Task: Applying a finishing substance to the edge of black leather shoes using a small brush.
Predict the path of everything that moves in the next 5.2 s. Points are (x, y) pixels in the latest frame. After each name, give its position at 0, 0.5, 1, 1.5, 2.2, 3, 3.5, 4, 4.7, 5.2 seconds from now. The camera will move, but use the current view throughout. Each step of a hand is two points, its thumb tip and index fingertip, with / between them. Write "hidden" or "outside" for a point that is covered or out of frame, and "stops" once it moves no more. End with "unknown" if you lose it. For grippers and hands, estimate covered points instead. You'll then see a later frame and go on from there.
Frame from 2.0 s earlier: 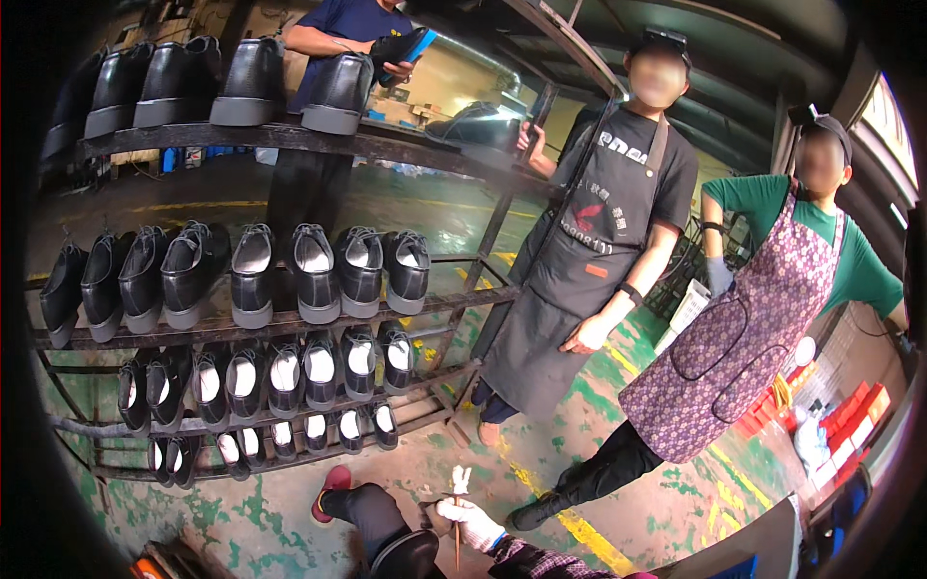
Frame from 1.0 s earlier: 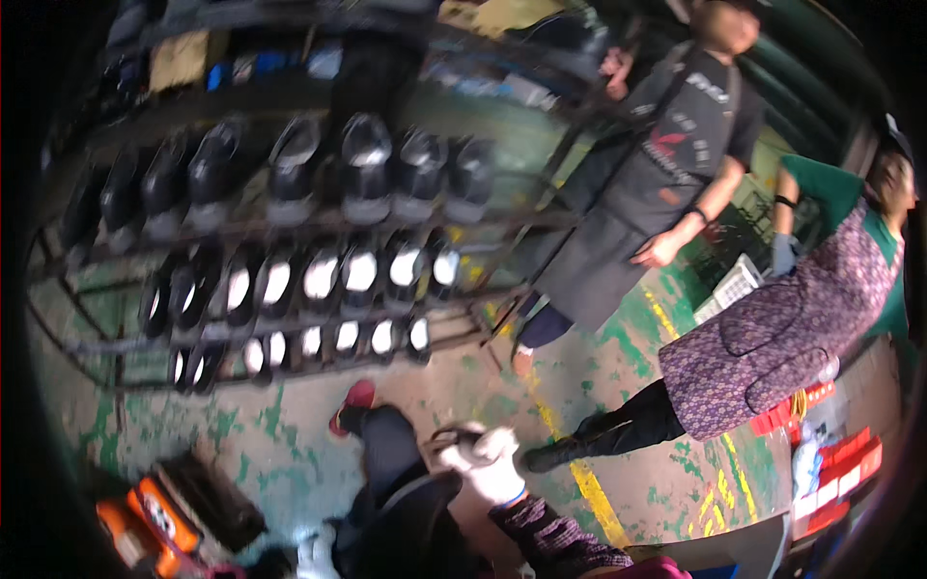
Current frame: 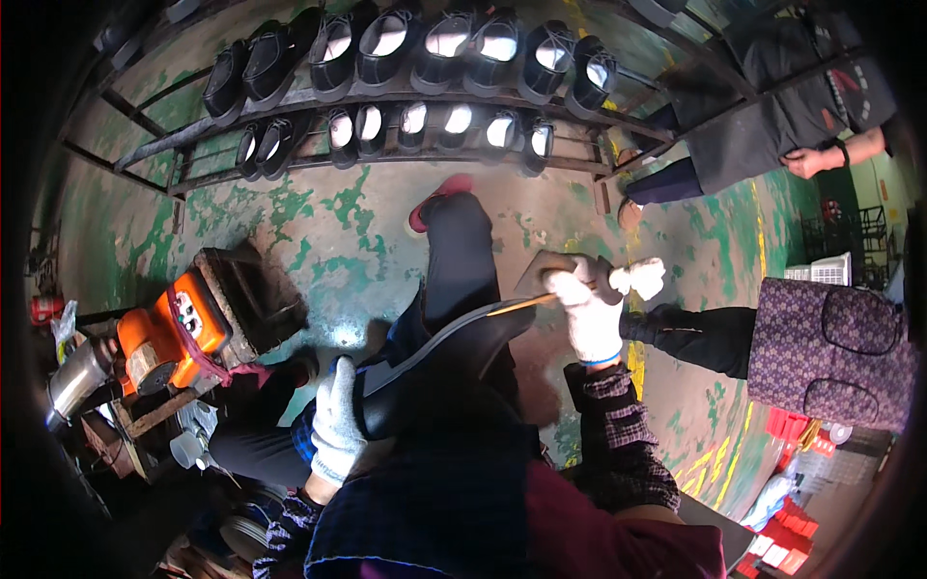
black leather lace-up shoe: (442, 365) (430, 359) (350, 297) (343, 301) (333, 303) (763, 110) hidden hidden hidden hidden
small wooden brush bundled with white cloth and dark pad: (597, 285) (637, 315) (556, 257) (522, 224) (437, 253) (796, 205) (833, 278) hidden hidden hidden
left hand: (387, 426)/(344, 361) (372, 416)/(342, 362) (301, 353)/(353, 341) (295, 364)/(350, 350) (297, 371)/(347, 352) (310, 356)/(347, 350) (312, 333)/(340, 345) (316, 326)/(337, 326) (319, 301)/(338, 298) (339, 291)/(354, 281)
right hand: (551, 281)/(554, 279) (620, 292)/(619, 290) (507, 250)/(520, 238) (460, 249)/(467, 228) (392, 304)/(393, 284) (775, 248)/(774, 203) (823, 257)/(818, 174) unknown

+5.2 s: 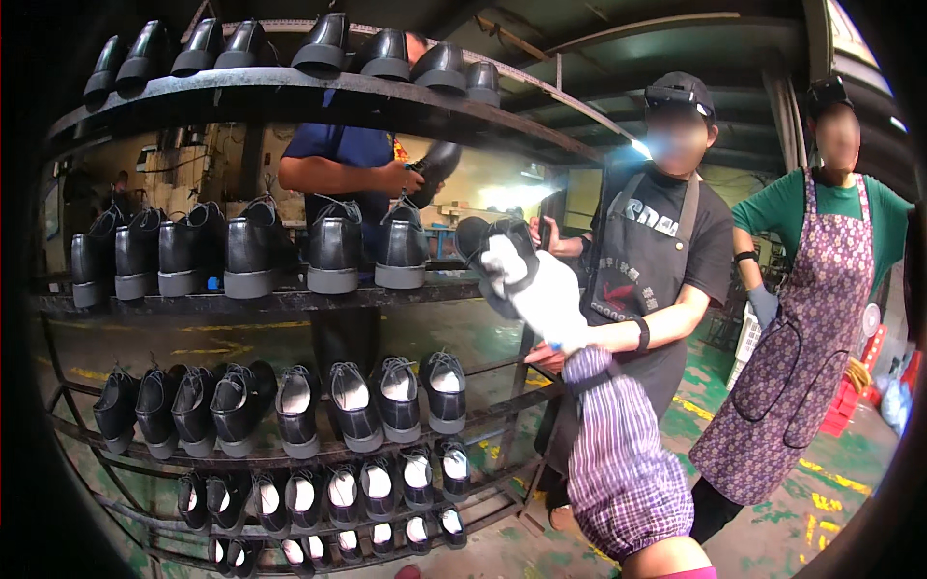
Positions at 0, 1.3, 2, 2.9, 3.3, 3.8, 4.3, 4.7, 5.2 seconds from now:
black leather lace-up shoe: (495, 263) outside hidden hidden hidden hidden hidden hidden hidden
small wooden brush bundled with white cloth and dark pad: (510, 266) outside outside outside outside outside stops
right hand: (498, 277)/(512, 264) outside outside outside outside outside stops

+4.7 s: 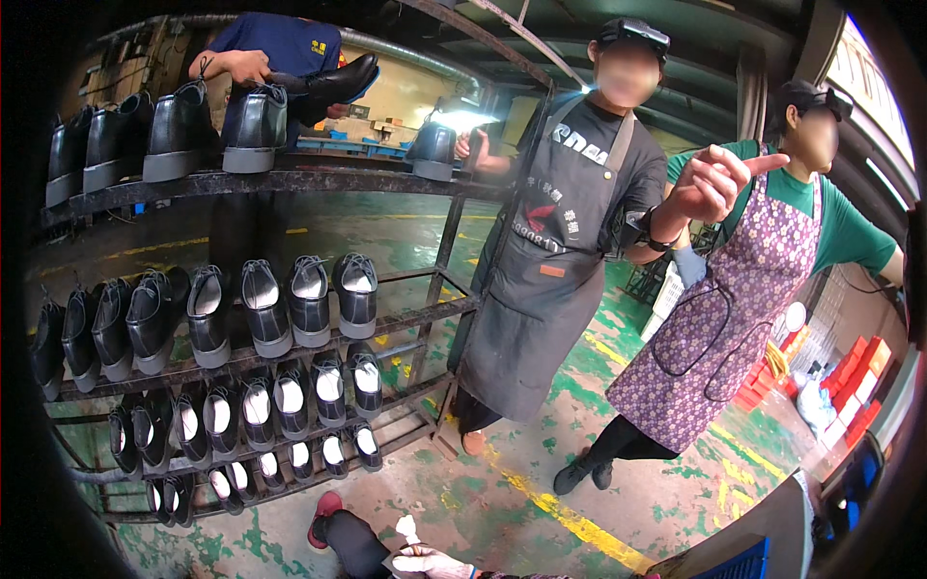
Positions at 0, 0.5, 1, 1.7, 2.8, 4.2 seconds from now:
small wooden brush bundled with white cloth and dark pad: (408, 541) (410, 542) (411, 543) (413, 542) (422, 541) (411, 568)
right hand: (392, 556)/(408, 568) (394, 558)/(409, 568) (395, 561)/(408, 570) (397, 561)/(408, 569) (407, 558)/(406, 556) outside/(413, 574)

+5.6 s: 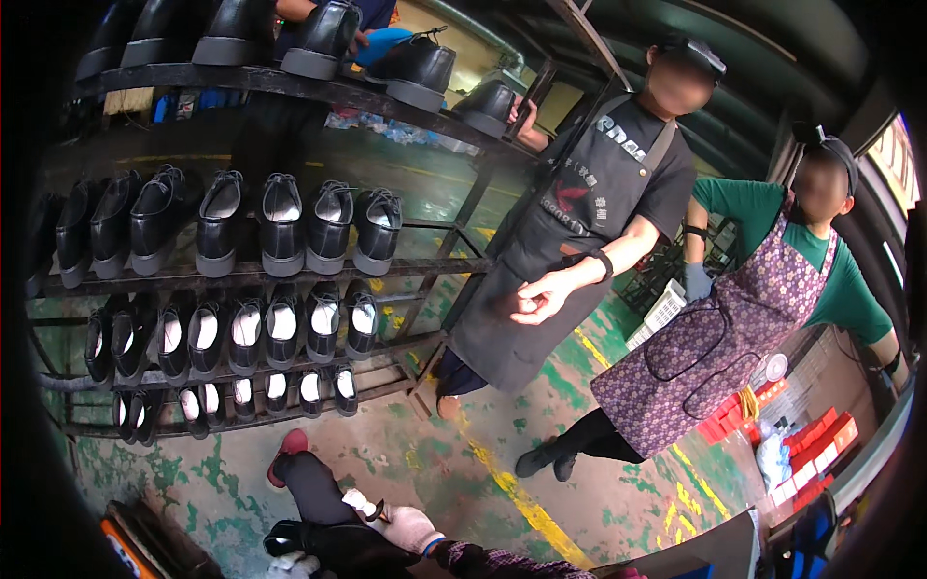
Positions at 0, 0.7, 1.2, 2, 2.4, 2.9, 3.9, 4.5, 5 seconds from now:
black leather lace-up shoe: (345, 550) (340, 561) (338, 557) (336, 566) (335, 566) (295, 562) (302, 577) (305, 574) outside
small wooden brush bundled with white cloth and dark pad: (371, 511) (380, 517) (356, 513) (336, 530) (322, 532) (343, 501) (323, 545) (347, 524) (327, 545)
left hand: (325, 574)/(312, 560) outside outside outside outside (307, 569)/(304, 567) (313, 576)/(318, 560) unknown
right hand: (375, 523)/(375, 513) (374, 527)/(379, 523) (362, 529)/(361, 519) (351, 544)/(354, 536) (336, 546)/(340, 538) (344, 530)/(339, 516) (323, 542)/(315, 533) (337, 542)/(328, 527) (322, 544)/(314, 535)

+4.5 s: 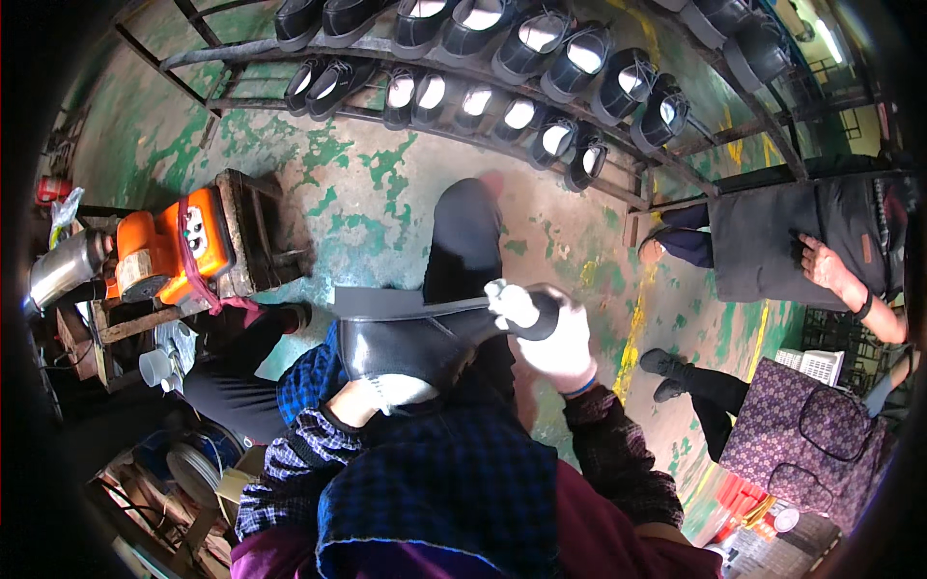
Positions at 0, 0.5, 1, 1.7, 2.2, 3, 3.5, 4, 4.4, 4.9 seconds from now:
small wooden brush bundled with white cloth and dark pad: (526, 310) (482, 321) (507, 320) (538, 315) (476, 324) (488, 313) (526, 307) (526, 335) (516, 336) (499, 334)
right hand: (494, 322)/(500, 299) (477, 315)/(478, 299) (500, 321)/(489, 302) (515, 323)/(521, 299) (495, 325)/(493, 295) (498, 318)/(488, 292) (517, 313)/(497, 292) (509, 327)/(518, 317) (511, 330)/(517, 317) (491, 325)/(489, 313)

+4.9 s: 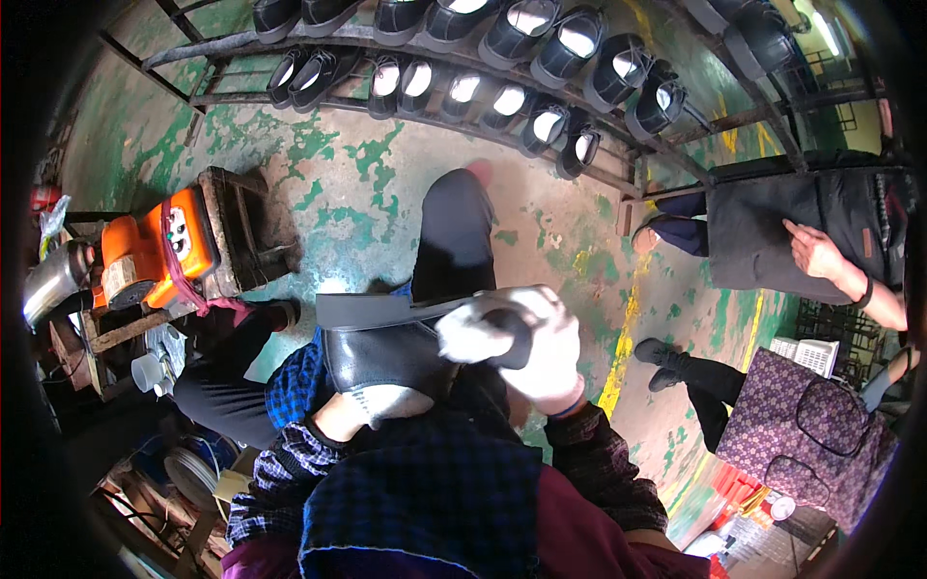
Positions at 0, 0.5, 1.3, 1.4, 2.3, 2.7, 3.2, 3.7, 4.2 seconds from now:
black leather lace-up shoe: (397, 345) (413, 330) (396, 332) (393, 327) (275, 273) (198, 216) (154, 249) (178, 241) (195, 169)
small wooden brush bundled with white cloth and dark pad: (490, 336) (583, 308) (504, 311) (511, 303) (383, 143) (242, 66) (172, 123) (212, 114) (278, 53)
left hand: (421, 345)/(446, 337) (398, 338)/(422, 331) (351, 351)/(286, 279) (382, 364)/(316, 280) (272, 348)/(225, 292) (225, 293)/(167, 275) (166, 331)/(147, 317) (172, 316)/(182, 299) (164, 239)/(177, 223)
right hand: (481, 326)/(479, 315) (559, 330)/(569, 287) (473, 327)/(469, 289) (475, 323)/(477, 287) (370, 157)/(380, 150) (235, 75)/(237, 77) (162, 150)/(164, 145) (206, 136)/(202, 126) (269, 57)/(268, 70)

